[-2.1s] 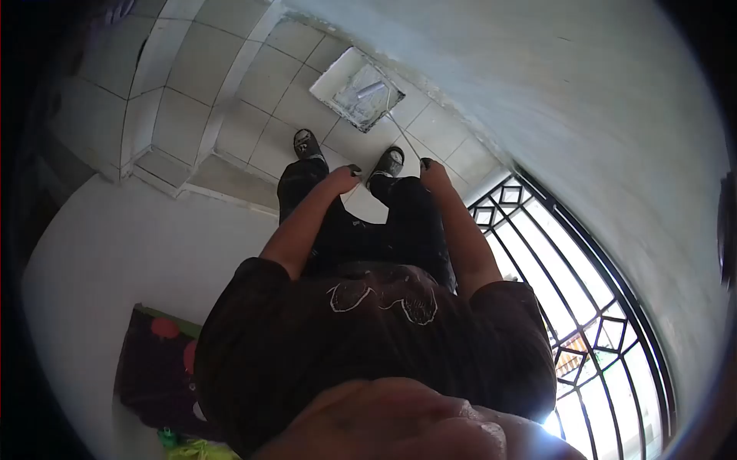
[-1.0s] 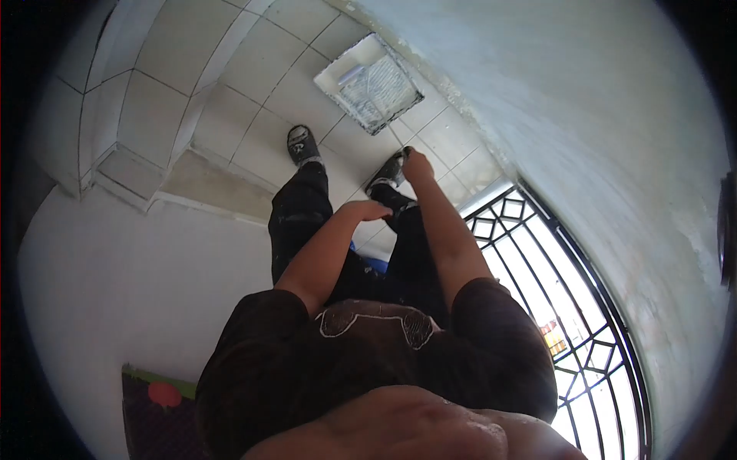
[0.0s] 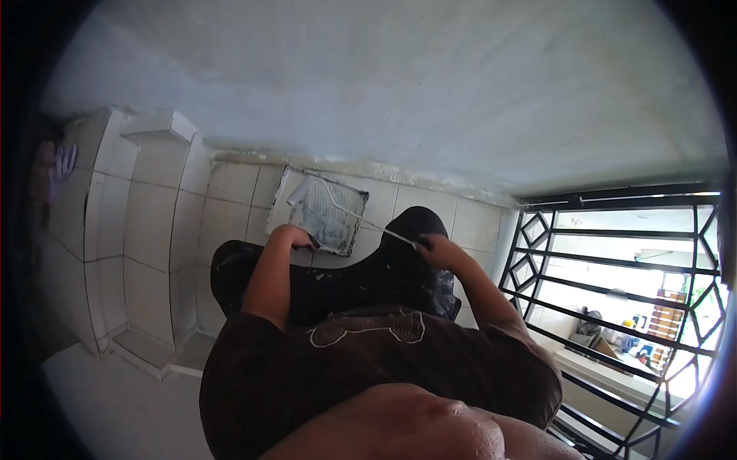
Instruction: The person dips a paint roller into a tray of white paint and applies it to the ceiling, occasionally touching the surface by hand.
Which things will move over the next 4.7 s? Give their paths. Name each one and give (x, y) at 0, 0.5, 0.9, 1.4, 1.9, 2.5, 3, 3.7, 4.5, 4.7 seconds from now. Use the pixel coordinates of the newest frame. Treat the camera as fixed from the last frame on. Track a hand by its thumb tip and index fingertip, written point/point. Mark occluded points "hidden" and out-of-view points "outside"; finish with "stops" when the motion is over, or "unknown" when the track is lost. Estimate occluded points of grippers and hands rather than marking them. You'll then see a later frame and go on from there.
long-handled paint roller: (340, 207) (371, 223) (400, 190) (503, 74) (516, 18) (421, 115) (495, 0) (399, 117) (522, 43) (451, 98)
left hand: (312, 248)/(309, 244) (324, 265)/(327, 261) (327, 248)/(324, 243) (335, 252)/(332, 246) (346, 231)/(351, 228) (354, 235)/(357, 225) (365, 254)/(355, 244) (361, 254)/(345, 249) (364, 243)/(354, 234) (357, 242)/(347, 236)
right hand: (419, 246)/(421, 239) (441, 303)/(445, 293) (434, 305)/(439, 290) (423, 192)/(425, 182) (433, 149)/(428, 142) (381, 212)/(384, 202) (427, 125)/(424, 127) (369, 195)/(370, 194) (444, 135)/(435, 137) (400, 169)/(397, 169)

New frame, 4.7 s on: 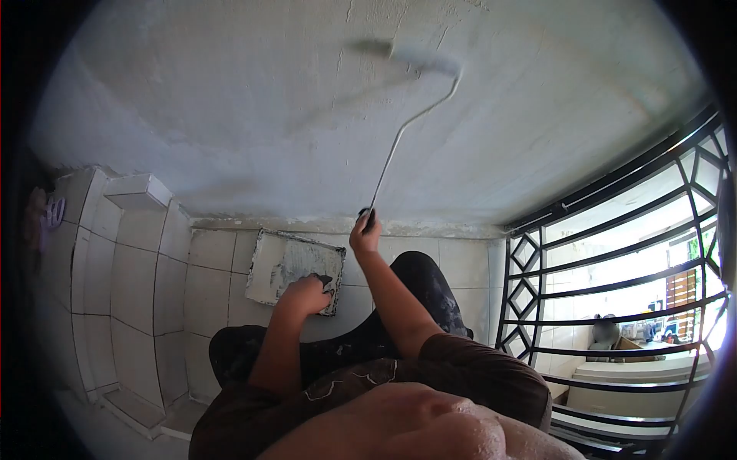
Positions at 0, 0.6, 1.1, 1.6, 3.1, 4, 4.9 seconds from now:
long-handled paint roller: (401, 131) (393, 95) (351, 48) (335, 174) (463, 48) (451, 65) (392, 71)
left hand: (328, 293)/(318, 289) (330, 293)/(318, 279) (316, 224)/(310, 198) (324, 276)/(325, 268) (346, 298)/(333, 290) (335, 302)/(328, 295) (330, 300)/(332, 294)
right hand: (364, 213)/(361, 214) (348, 205)/(342, 202) (310, 173)/(308, 174) (318, 248)/(318, 242) (392, 178)/(401, 168) (376, 177)/(384, 170) (345, 182)/(347, 173)

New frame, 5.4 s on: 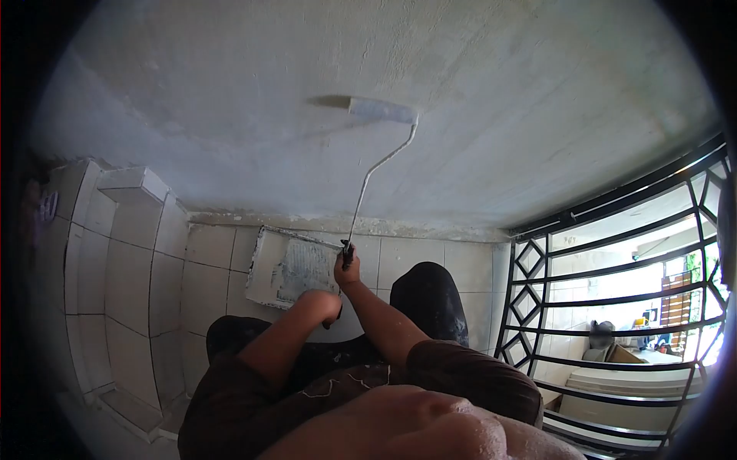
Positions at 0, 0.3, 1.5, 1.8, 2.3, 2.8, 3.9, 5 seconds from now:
long-handled paint roller: (367, 176) (361, 161) (346, 177) (344, 184) (381, 151) (406, 144) (360, 204) (455, 44)
left hand: (324, 327)/(325, 316) (332, 342)/(339, 333) (323, 337)/(328, 332) (327, 338)/(330, 332) (328, 337)/(332, 332) (325, 340)/(329, 335) (330, 340)/(333, 337) (354, 372)/(350, 361)
right hand: (341, 252)/(344, 242) (360, 255)/(360, 245) (322, 249)/(327, 242) (324, 260)/(326, 250) (334, 238)/(336, 226) (343, 228)/(343, 218) (340, 266)/(340, 259) (380, 171)/(383, 163)

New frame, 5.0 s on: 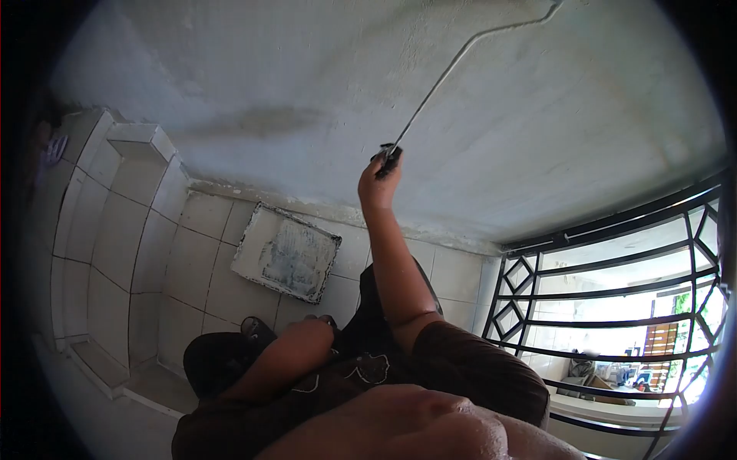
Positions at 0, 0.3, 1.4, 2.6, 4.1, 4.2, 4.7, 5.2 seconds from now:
long-handled paint roller: (466, 47) (374, 167) (277, 247) (287, 245) (327, 256) (336, 257) (407, 233) (471, 219)
left hand: (324, 348)/(322, 337) (327, 357)/(325, 346) (330, 367)/(330, 353) (324, 364)/(327, 357) (328, 350)/(330, 345) (331, 353)/(332, 347) (281, 183)/(286, 171) (353, 181)/(354, 170)
right hand: (380, 156)/(384, 149) (336, 235)/(339, 231) (348, 242)/(357, 238) (350, 256)/(360, 252) (405, 271)/(418, 271) (423, 280)/(433, 281) (433, 314)/(441, 303) (411, 244)/(403, 235)

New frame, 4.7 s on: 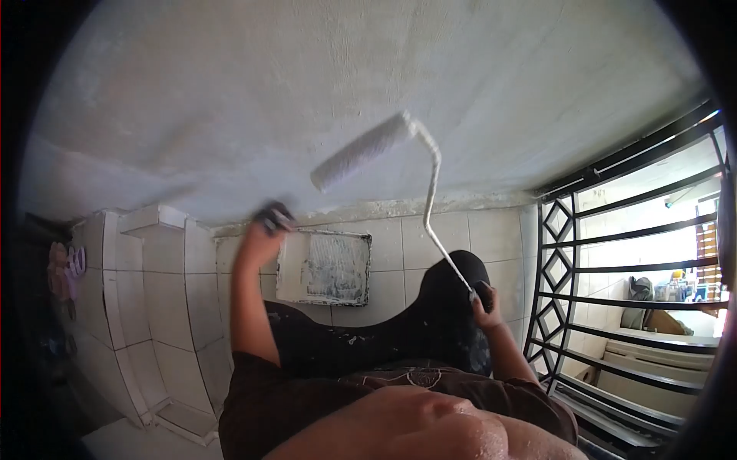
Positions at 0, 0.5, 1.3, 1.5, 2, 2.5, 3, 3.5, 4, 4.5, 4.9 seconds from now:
long-handled paint roller: (427, 223) (483, 205) (442, 113) (428, 130) (406, 165) (415, 111) (409, 169) (383, 84) (371, 179) (482, 76) (416, 156)
left hand: (284, 227)/(284, 213) (351, 201)/(348, 190) (323, 274)/(327, 267) (318, 273)/(324, 265) (329, 276)/(335, 270) (335, 281)/(336, 276) (335, 281)/(339, 277) (329, 279)/(329, 275) (328, 280)/(339, 278) (334, 283)/(340, 280) (338, 284)/(344, 281)
right hand: (472, 298)/(479, 285) (425, 251)/(417, 240) (408, 220)/(414, 212) (400, 217)/(398, 214) (387, 235)/(388, 231) (383, 208)/(380, 212) (377, 231)/(377, 229) (357, 195)/(357, 198) (359, 248)/(362, 244) (411, 182)/(414, 180) (387, 221)/(384, 228)

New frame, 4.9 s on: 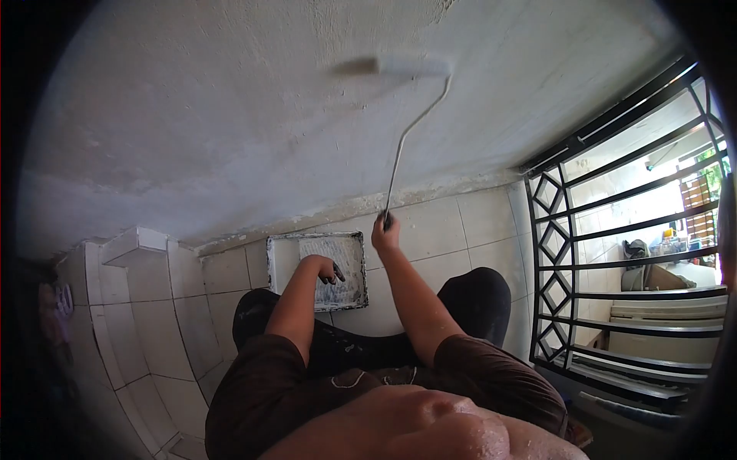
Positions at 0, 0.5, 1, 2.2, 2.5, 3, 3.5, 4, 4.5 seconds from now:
long-handled paint roller: (401, 140) (421, 88) (488, 53) (493, 14) (454, 79) (462, 32) (413, 120) outside (385, 170)
left hand: (336, 286)/(341, 283) (336, 285)/(348, 284) (340, 284)/(352, 281) (387, 321)/(382, 308) (383, 330)/(377, 315) (389, 330)/(385, 316) (384, 325)/(377, 310) (382, 318)/(378, 304) (380, 313)/(375, 304)
right hand: (379, 212)/(377, 220) (387, 185)/(384, 195) (444, 177)/(435, 187) (448, 140)/(440, 155) (427, 185)/(422, 195) (442, 157)/(437, 167) (399, 212)/(398, 217) (436, 116)/(429, 128) (381, 243)/(380, 246)

